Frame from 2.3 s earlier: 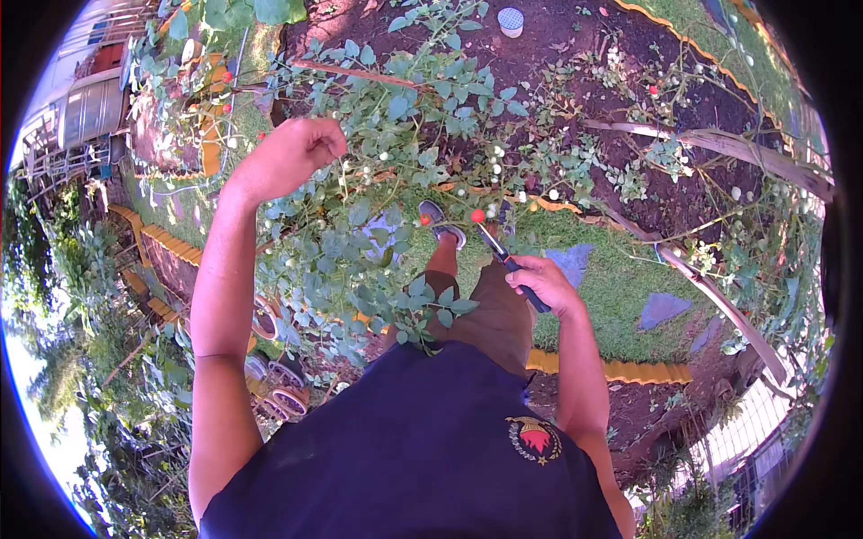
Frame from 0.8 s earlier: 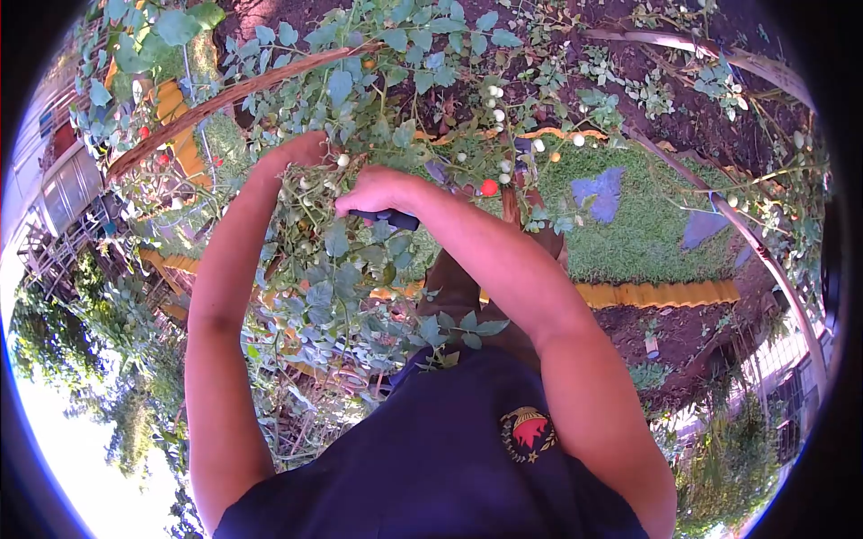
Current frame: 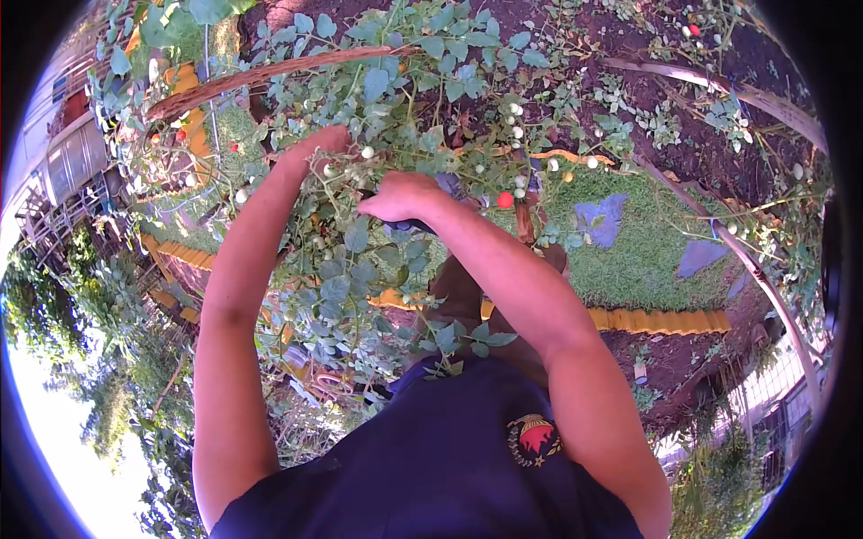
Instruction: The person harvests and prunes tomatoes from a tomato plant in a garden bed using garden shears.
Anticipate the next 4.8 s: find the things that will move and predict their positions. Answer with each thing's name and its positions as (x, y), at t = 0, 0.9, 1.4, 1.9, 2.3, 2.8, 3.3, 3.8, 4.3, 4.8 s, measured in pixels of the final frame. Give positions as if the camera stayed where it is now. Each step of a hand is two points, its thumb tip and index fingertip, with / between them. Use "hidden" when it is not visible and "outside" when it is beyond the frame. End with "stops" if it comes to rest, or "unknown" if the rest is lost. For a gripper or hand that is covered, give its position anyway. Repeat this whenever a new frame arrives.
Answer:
black-handled garden shears: (399, 218) (420, 200) (412, 213) (395, 211) (384, 213) (381, 214) (379, 206) (381, 206) (484, 239) (582, 297)
withered tomato leaf sprig: hidden hidden hidden hidden hidden hidden hidden (362, 217) (258, 278) (595, 221)
left hand: (357, 162)/(353, 158) (317, 141)/(313, 140) (239, 253)/(235, 239) (313, 250)/(317, 249) (364, 232)/(366, 226) (368, 223)/(367, 222) (354, 209)/(357, 213) (347, 212)/(350, 220) (232, 260)/(240, 262) (563, 164)/(548, 122)
right hand: (364, 212)/(390, 199) (408, 210)/(433, 208) (426, 241)/(427, 198) (407, 230)/(390, 181) (395, 231)/(377, 188) (389, 238)/(380, 198) (377, 228)/(383, 198) (378, 227)/(381, 200) (490, 271)/(497, 230) (577, 326)/(587, 292)

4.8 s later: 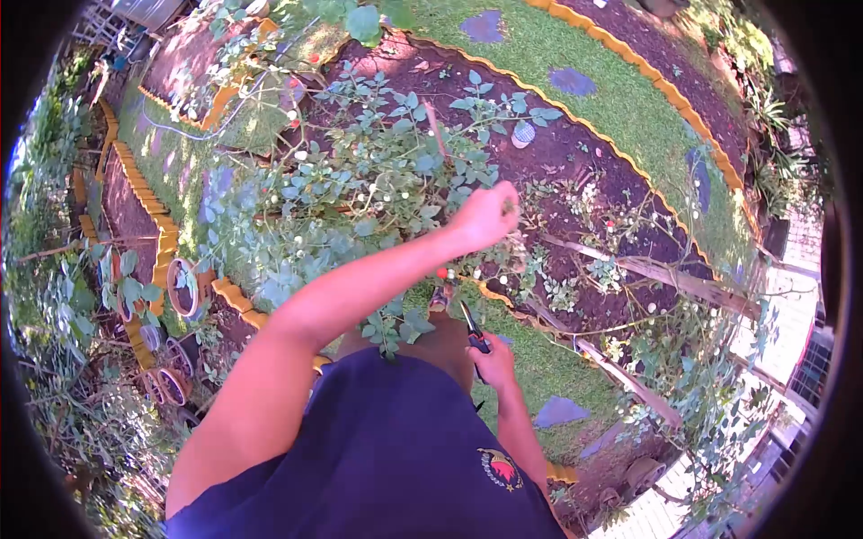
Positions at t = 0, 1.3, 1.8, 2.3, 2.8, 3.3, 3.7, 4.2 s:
black-handled garden shears: (476, 336) (486, 407) (441, 433) (448, 467) (495, 460) (489, 453) (440, 437) hidden
left hand: (512, 218)/(512, 206) (322, 424)/(326, 398) (300, 432)/(311, 424) (333, 439)/(343, 432) (355, 473)/(365, 466) (354, 479)/(366, 475) (285, 465)/(284, 452) (242, 420)/(242, 405)
right hand: (468, 351)/(479, 337) (477, 411)/(486, 417) (430, 439)/(441, 441) (436, 468)/(445, 466) (489, 460)/(490, 462) (481, 462)/(485, 462) (433, 446)/(442, 447) (378, 410)/(394, 407)

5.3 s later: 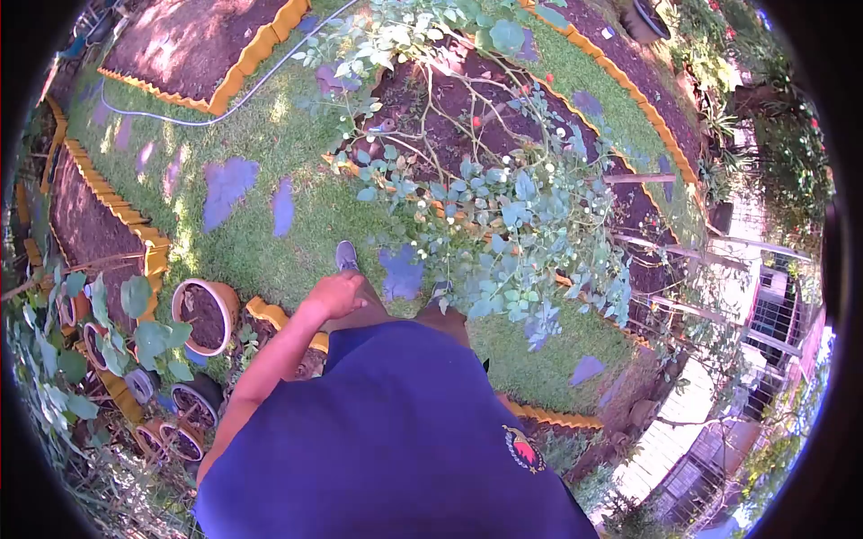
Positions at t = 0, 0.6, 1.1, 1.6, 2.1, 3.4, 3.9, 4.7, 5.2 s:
black-handled garden shears: hidden (430, 285) (416, 218) (409, 212) (424, 221) (410, 308) (347, 311) (362, 286) (359, 284)
left hand: (364, 304)/(357, 280) (404, 162)/(407, 159) (401, 174)/(406, 175) (403, 174)/(405, 176) (413, 162)/(417, 157) (409, 110)/(410, 108) (463, 116)/(463, 111) (458, 120)/(455, 117) (474, 122)/(470, 127)
right hand: (480, 386)/(483, 389) (420, 295)/(436, 288) (407, 230)/(424, 228) (402, 223)/(418, 222) (413, 229)/(431, 230) (402, 303)/(409, 318) (340, 299)/(344, 317) (358, 275)/(360, 294) (354, 275)/(357, 292)

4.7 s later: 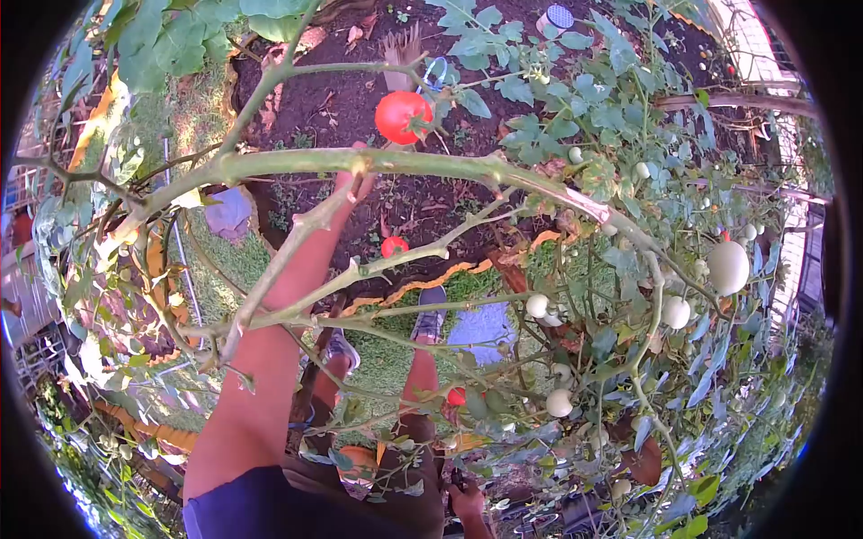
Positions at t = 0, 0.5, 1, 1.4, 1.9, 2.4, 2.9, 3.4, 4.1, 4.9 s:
black-handled garden shears: (458, 481) (454, 476) (453, 472) (451, 473) (477, 478) (497, 476) (487, 512) (496, 510) (545, 499) (438, 538)
left hand: (376, 156)/(368, 154) (397, 149)/(400, 156) (395, 145)/(396, 152) (351, 160)/(333, 126) (291, 235)/(295, 232) (255, 329)/(257, 311) outside outside outside (239, 530)/(233, 518)
right hand: (446, 485)/(462, 480) (442, 483)/(458, 477) (438, 478)/(451, 473) (440, 478)/(453, 475) (466, 485)/(477, 475) (486, 488)/(502, 474) (472, 519)/(492, 505) (486, 519)/(502, 506) (537, 506)/(541, 500) outside/(453, 528)

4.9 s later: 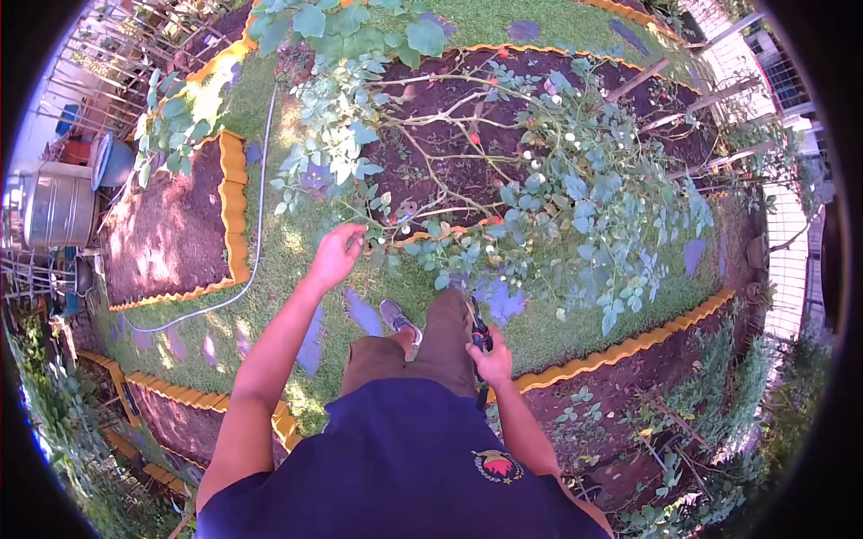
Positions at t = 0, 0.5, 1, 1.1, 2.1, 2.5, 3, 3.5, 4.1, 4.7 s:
black-handled garden shears: (480, 334) (466, 298) (476, 279) (476, 279) (451, 294) (442, 317) (442, 192) (440, 174) (443, 168) (442, 204)
left hand: (359, 242)/(362, 228) (404, 146)/(392, 132) (410, 129)/(402, 121) (410, 135)/(404, 128) (398, 151)/(402, 138) (402, 151)/(406, 141) (396, 147)/(399, 142) (402, 147)/(403, 146) (402, 148)/(402, 148) (414, 152)/(409, 143)
right hand: (469, 347)/(491, 328) (458, 308)/(472, 288) (469, 287)/(481, 269) (469, 288)/(480, 270) (450, 285)/(445, 294) (442, 299)/(429, 309) (436, 190)/(440, 187) (438, 172)/(435, 178) (441, 164)/(441, 167) (438, 193)/(436, 197)

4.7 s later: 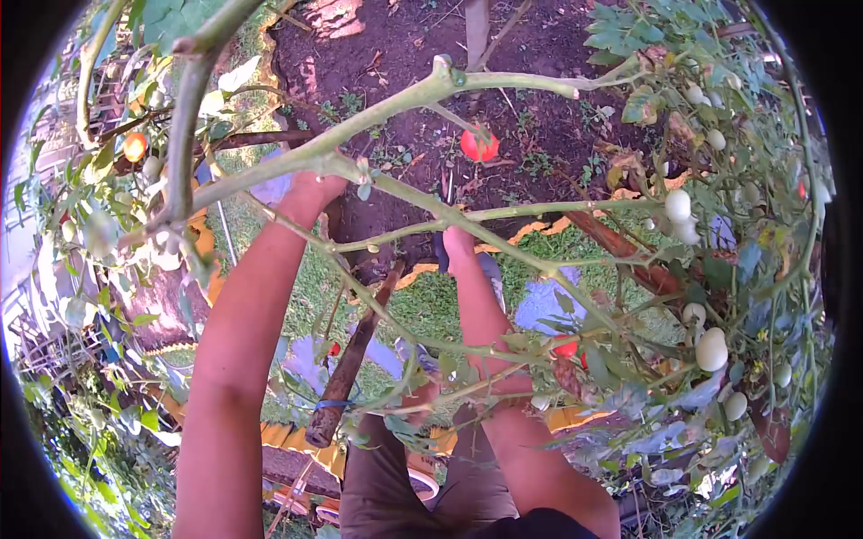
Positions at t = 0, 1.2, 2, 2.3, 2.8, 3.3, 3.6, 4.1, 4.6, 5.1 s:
black-handled garden shears: (445, 232) (403, 469) (480, 498) (486, 505) (490, 510) (563, 511) (582, 504) (568, 538) (544, 526) outside
left hand: (351, 163)/(341, 142) (333, 534)/(339, 532) outside/(457, 536) outside/(465, 538) outside/(505, 528) outside/(615, 466) (521, 497)/(520, 444) (597, 498)/(600, 472) (581, 435)/(592, 400) (509, 526)/(514, 506)
right hand: (434, 215)/(433, 216) (392, 437)/(392, 443) (473, 496)/(472, 494) (483, 499)/(483, 494) (490, 505)/(486, 497) (565, 514)/(564, 492) (581, 510)/(586, 484) outside/(575, 513) outside/(557, 495) outside/(565, 536)

